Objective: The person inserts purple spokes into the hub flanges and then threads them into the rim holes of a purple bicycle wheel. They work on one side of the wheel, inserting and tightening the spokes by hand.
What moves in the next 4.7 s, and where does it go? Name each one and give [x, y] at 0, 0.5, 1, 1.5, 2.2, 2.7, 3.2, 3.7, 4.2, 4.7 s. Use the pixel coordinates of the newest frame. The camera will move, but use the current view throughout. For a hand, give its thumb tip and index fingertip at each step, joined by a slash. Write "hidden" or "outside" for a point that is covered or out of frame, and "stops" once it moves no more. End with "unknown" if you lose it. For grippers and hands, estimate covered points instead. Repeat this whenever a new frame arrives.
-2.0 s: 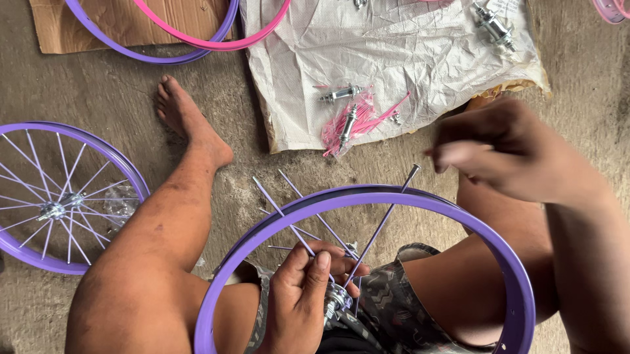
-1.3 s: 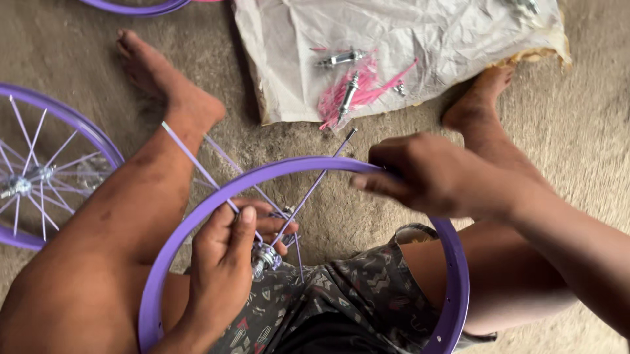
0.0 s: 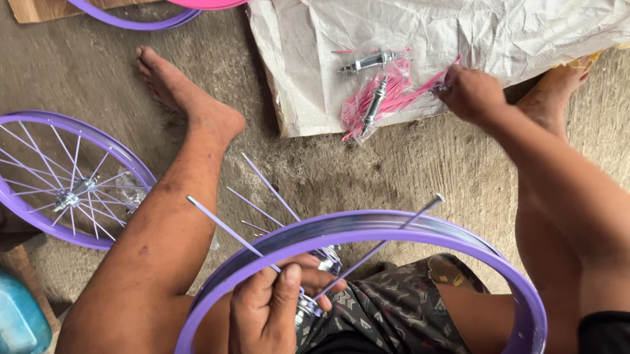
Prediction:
purple wheel rim: [361, 320] [369, 319] [367, 320] [366, 328] [368, 327] stops
silver hub with purple spokes: [315, 290] [326, 287] [332, 287] [337, 276] [352, 277] [352, 279] [351, 280] [353, 276] stops
silver spoke nipple: hidden hidden hidden hidden [261, 161] [257, 158] [258, 162] [271, 151] [265, 162] hidden
silver spoke nipple: [434, 202] [442, 196] [453, 188] [448, 178] [438, 188] [437, 186] [437, 186] [437, 187] [446, 187] [444, 191]
left hand: [292, 269]/[311, 262] [305, 259]/[324, 252] [319, 251]/[339, 246] [330, 234]/[352, 225] [342, 233]/[367, 229] [341, 231]/[364, 227] [337, 234]/[364, 227] [339, 233]/[367, 230] [343, 237]/[369, 232] [343, 239]/[366, 233]
right hand: [432, 92]/[451, 87] [432, 82]/[437, 83] [439, 82]/[448, 74] [362, 129]/[327, 124] [274, 160]/[259, 146] [268, 164]/[253, 143] [268, 168]/[256, 153] [271, 159]/[265, 147] [257, 182]/[263, 156] [264, 167]/[316, 140]

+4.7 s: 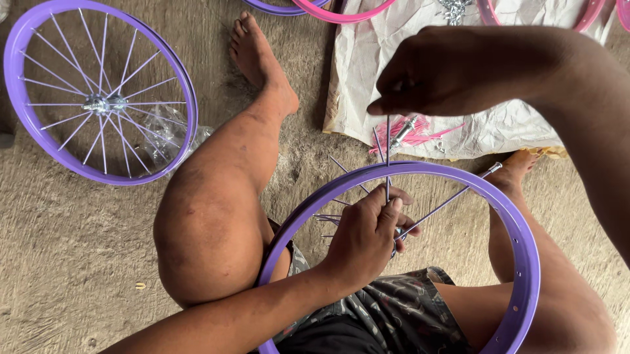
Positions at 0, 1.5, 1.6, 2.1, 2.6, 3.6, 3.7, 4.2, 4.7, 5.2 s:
silver hub with purple spokes: [397, 236] [401, 235] [401, 236] [401, 235] [401, 235] [403, 237] [403, 238] [403, 238] [403, 239] [403, 247]
silver spoke nipple: hidden [395, 102] [397, 103] [395, 106] [394, 106] hidden hidden hidden hidden [396, 119]
left hand: [398, 198]/[409, 204] [404, 201]/[413, 208] [403, 201]/[413, 208] [403, 199]/[413, 207] [402, 199]/[413, 205] [403, 203]/[413, 211] [403, 203]/[413, 211] [404, 203]/[415, 209] [403, 205]/[417, 212] [406, 211]/[417, 220]
right hand: [377, 113]/[417, 109] [390, 109]/[387, 99] [401, 106]/[397, 101] [397, 109]/[400, 111] [396, 109]/[388, 104] [396, 110]/[441, 97] [398, 109]/[407, 102] [388, 113]/[413, 106] [387, 115]/[388, 109] [392, 127]/[396, 119]

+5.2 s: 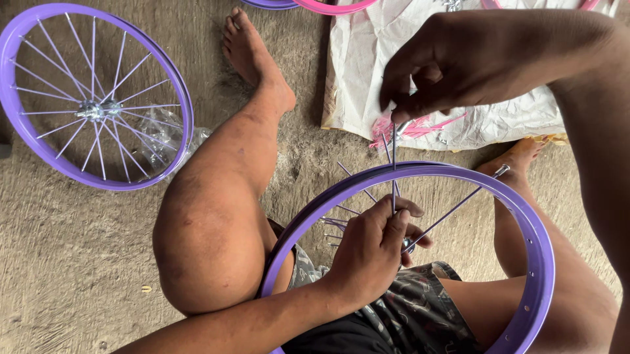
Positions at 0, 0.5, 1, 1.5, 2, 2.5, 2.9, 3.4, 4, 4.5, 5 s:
silver hub with purple spokes: [406, 245] [408, 249] [412, 252] [414, 254] [416, 256] [416, 256] [415, 255] [415, 256] [412, 257] [394, 268] [400, 275]
silver spoke nipple: [394, 115] hidden hidden hidden hidden [403, 109] [400, 99] [400, 98] [398, 135] [376, 145] [370, 152]
silver spoke nipple: [502, 170] [504, 173] [502, 172] [510, 177] [512, 179] [506, 178] [506, 177] [506, 178] [503, 176] [482, 184] [489, 193]
left hand: [407, 209]/[419, 216] [407, 213]/[421, 221] [411, 218]/[426, 227] [414, 221]/[428, 230] [417, 222]/[431, 231] [416, 222]/[430, 232] [414, 222]/[428, 230] [415, 224]/[430, 231] [412, 224]/[426, 230] [396, 230]/[410, 232] [403, 233]/[418, 240]
right hand: [390, 123]/[394, 115] [389, 126]/[397, 118] [411, 120]/[405, 115] [395, 131]/[406, 130] [399, 125]/[423, 132] [401, 109]/[433, 125] [385, 106]/[387, 101] [395, 110]/[392, 103] [468, 87]/[466, 97] [500, 183]/[469, 171] [499, 192]/[490, 192]

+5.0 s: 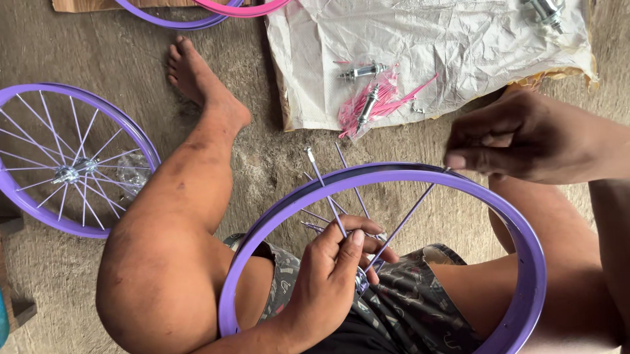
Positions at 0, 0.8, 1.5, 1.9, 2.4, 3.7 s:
purple wheel rim: [382, 285] [376, 289] [376, 288] [375, 288] [377, 286] [369, 276]
silver hub with purple spokes: [363, 275] [363, 283] [366, 286] [376, 302] [379, 299] [395, 281]
silver spoke nipple: [310, 155] [309, 154] [313, 155] [317, 179] [327, 176] [315, 169]
silver spoke nipple: [448, 167] [451, 166] [447, 163] [438, 164] hidden [425, 141]
left hand: [359, 232]/[380, 234] [359, 237]/[380, 239] [364, 240]/[385, 239] [374, 262]/[396, 259] [378, 260]/[399, 260] [363, 307]/[367, 279]
right hand: [455, 166]/[451, 165] [450, 160]/[448, 164] [451, 164]/[437, 151] [455, 167]/[436, 158] [455, 162]/[447, 135] [404, 323]/[407, 302]

